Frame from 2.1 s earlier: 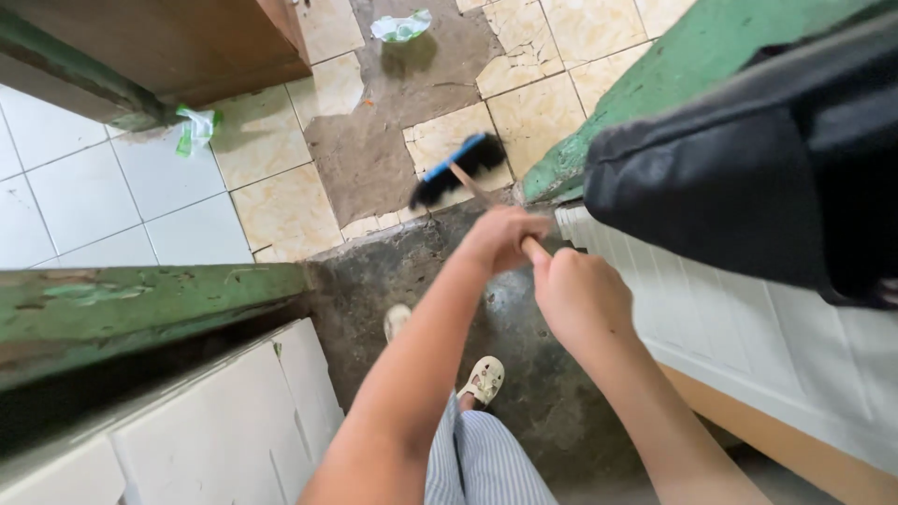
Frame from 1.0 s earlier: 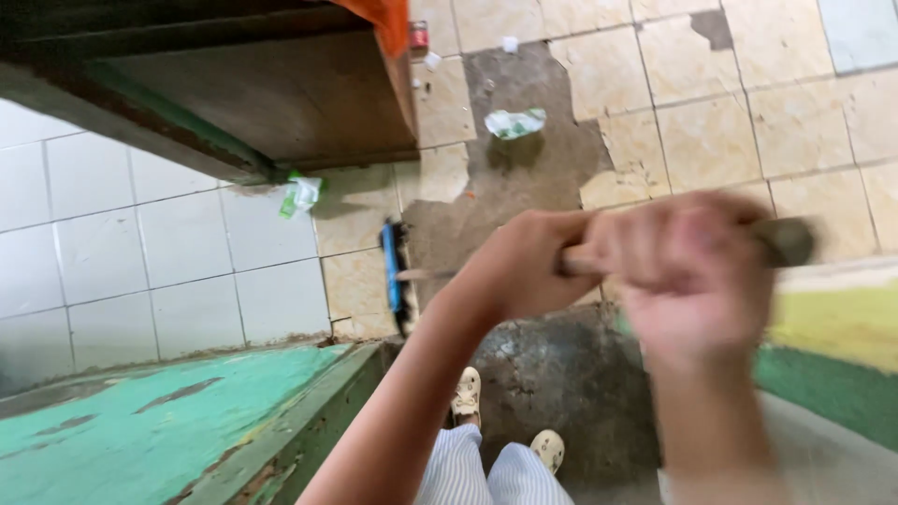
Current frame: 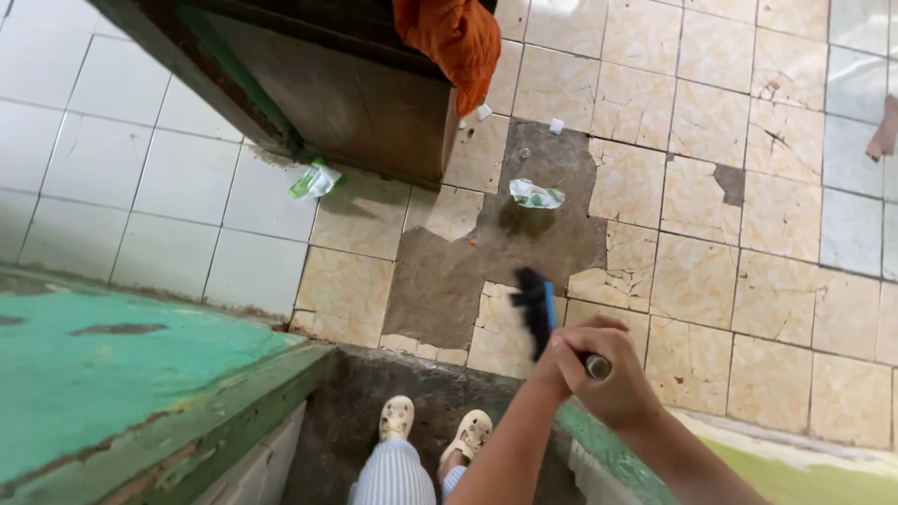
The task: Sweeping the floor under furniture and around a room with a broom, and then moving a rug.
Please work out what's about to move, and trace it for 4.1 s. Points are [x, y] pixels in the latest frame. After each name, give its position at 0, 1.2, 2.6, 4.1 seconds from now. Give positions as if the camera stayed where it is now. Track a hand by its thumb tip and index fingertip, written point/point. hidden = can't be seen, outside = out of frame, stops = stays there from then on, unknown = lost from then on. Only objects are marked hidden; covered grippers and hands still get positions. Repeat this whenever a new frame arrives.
broom with blue head and wooden handle: [544, 311] [150, 155] [164, 163] [152, 223]
left hand: [600, 338]/[620, 332] [238, 213]/[224, 191] [289, 73]/[290, 69] [305, 107]/[282, 92]
right hand: [556, 346]/[557, 347] [176, 229]/[194, 238] [187, 75]/[245, 136] [172, 32]/[196, 85]

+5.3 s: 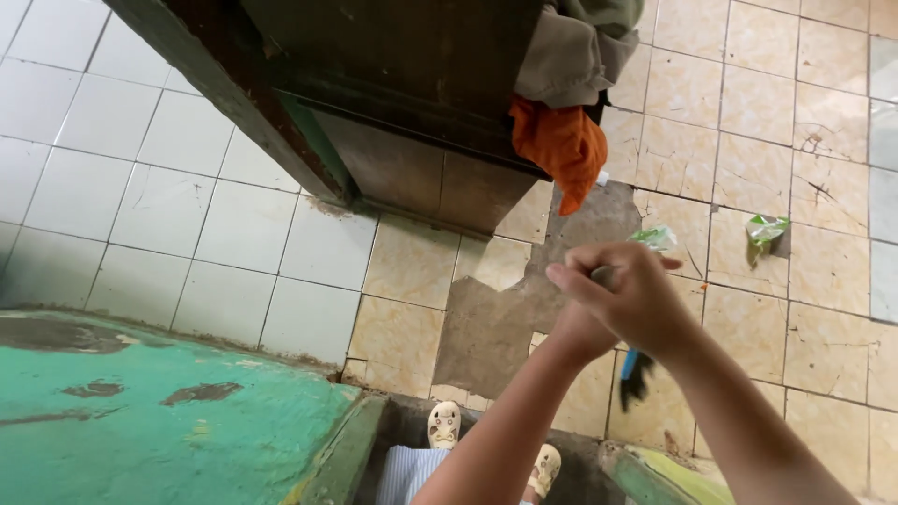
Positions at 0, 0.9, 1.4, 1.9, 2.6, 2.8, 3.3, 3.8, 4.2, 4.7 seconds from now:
broom with blue head and wooden handle: [633, 370] [415, 425] outside outside [659, 461] [737, 469] [591, 424] [492, 373] [672, 404] [643, 359]
left hand: [646, 289]/[653, 280] [520, 422]/[530, 417] [649, 471]/[666, 451] [570, 469]/[565, 466] outside/[688, 497] [698, 498]/[714, 482] [690, 420]/[690, 408] [567, 386]/[573, 372] [634, 397]/[645, 379] [700, 368]/[702, 351]
right hand: [556, 273]/[597, 305] [506, 433]/[505, 438] [591, 451]/[606, 463] outside outside [661, 501]/outside [718, 458]/[714, 475] [539, 398]/[540, 412] [579, 408]/[599, 423] [708, 394]/[734, 417]

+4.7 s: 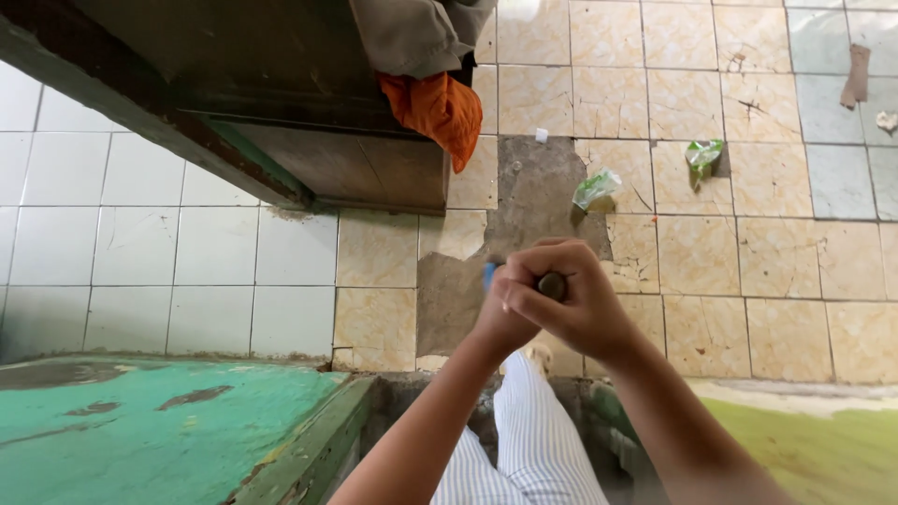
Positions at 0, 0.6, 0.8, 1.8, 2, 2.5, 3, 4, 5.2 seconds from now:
broom with blue head and wooden handle: [491, 276] [481, 224] [553, 209] [534, 91] [582, 84] [615, 9] [615, 58] [640, 35] [781, 8]
left hand: [561, 279]/[561, 265] [542, 238]/[541, 223] [594, 224]/[596, 213] [622, 117]/[627, 116] [645, 113]/[647, 112] [729, 10]/outside [678, 81]/[695, 68] [681, 58]/[680, 55] [778, 26]/[783, 12]
right hand: [503, 285]/[530, 300] [518, 233]/[516, 233] [574, 216]/[584, 223] [606, 95]/[608, 108] [642, 60]/[641, 70] outside [651, 67]/[664, 80] outside/[688, 7] outside

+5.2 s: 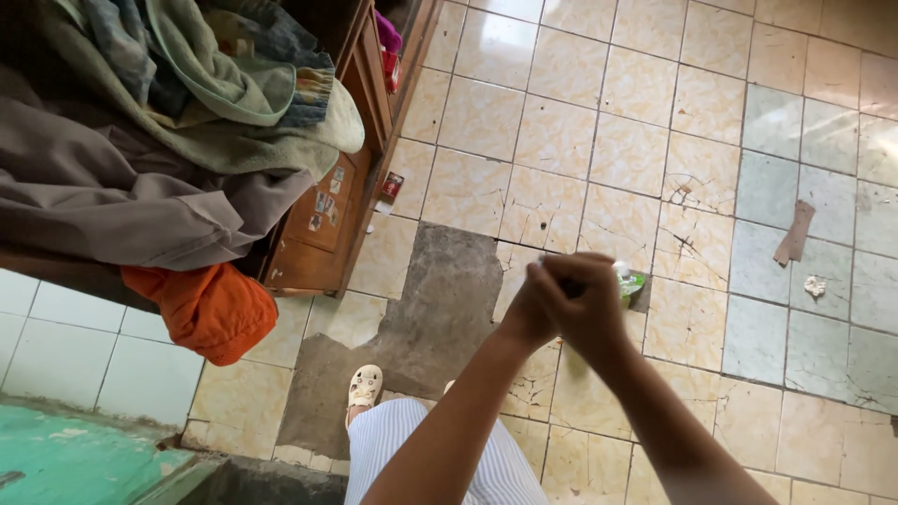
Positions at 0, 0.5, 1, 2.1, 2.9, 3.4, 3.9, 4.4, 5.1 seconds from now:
broom with blue head and wooden handle: [572, 288] [373, 214] [451, 161] [524, 87] [576, 112] [573, 23] [443, 3] outside outside
left hand: [586, 288]/[593, 275] [471, 233]/[479, 208] [497, 198]/[517, 180] [585, 119]/[594, 83] [613, 139]/[629, 127] [677, 24]/[669, 20] [516, 21]/[530, 16] outside outside
right hand: [534, 272]/[543, 283] [452, 239]/[466, 259] [439, 162]/[451, 186] [537, 86]/[545, 110] [562, 126]/[571, 141] outside [495, 12]/[497, 27] outside outside

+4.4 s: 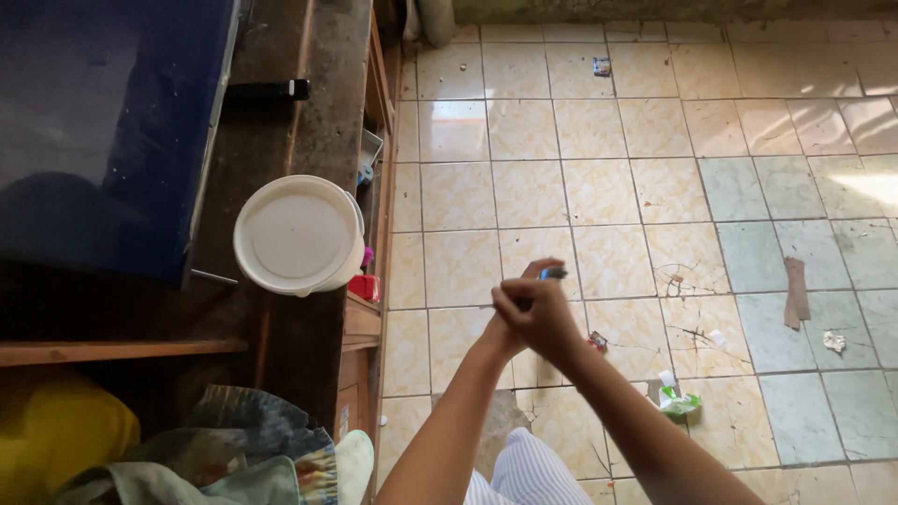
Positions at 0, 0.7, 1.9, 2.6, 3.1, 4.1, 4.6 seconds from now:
broom with blue head and wooden handle: [549, 275] [436, 236] [419, 147] [567, 135] [440, 120] [443, 109] [568, 94]
left hand: [557, 301]/[562, 265] [504, 251]/[514, 241] [492, 156]/[498, 160] [535, 147]/[545, 150] [539, 109]/[531, 114] [524, 130]/[529, 132] [613, 104]/[618, 99]
right hand: [497, 292]/[507, 306] [471, 255]/[482, 264] [484, 128]/[482, 140] [485, 113]/[495, 124] [521, 88]/[520, 98] [512, 112]/[514, 126] [586, 65]/[595, 79]

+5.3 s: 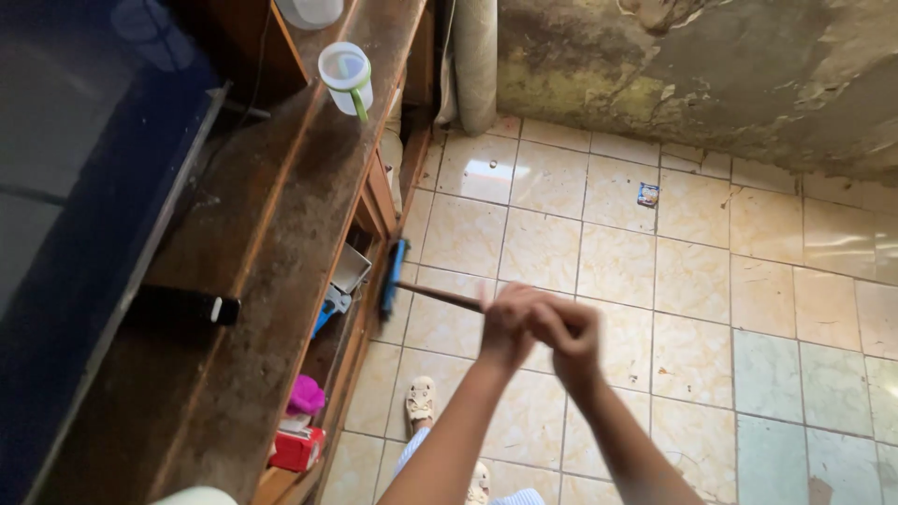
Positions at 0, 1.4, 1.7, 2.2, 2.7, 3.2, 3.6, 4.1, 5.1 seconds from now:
broom with blue head and wooden handle: [411, 288] [447, 150] [545, 161] [580, 85] [464, 49] outside [457, 13] outside outside
left hand: [551, 313]/[552, 312] [527, 183]/[536, 181] [606, 166]/[615, 174] [665, 79]/[663, 80] [547, 75]/[552, 79] [594, 9]/[594, 10] [545, 34]/[550, 34] outside outside
right hand: [539, 311]/[532, 324] [522, 173]/[527, 192] [600, 131]/[613, 152] [663, 22]/[665, 48] [535, 50]/[541, 65] outside [538, 3]/[536, 18] outside outside

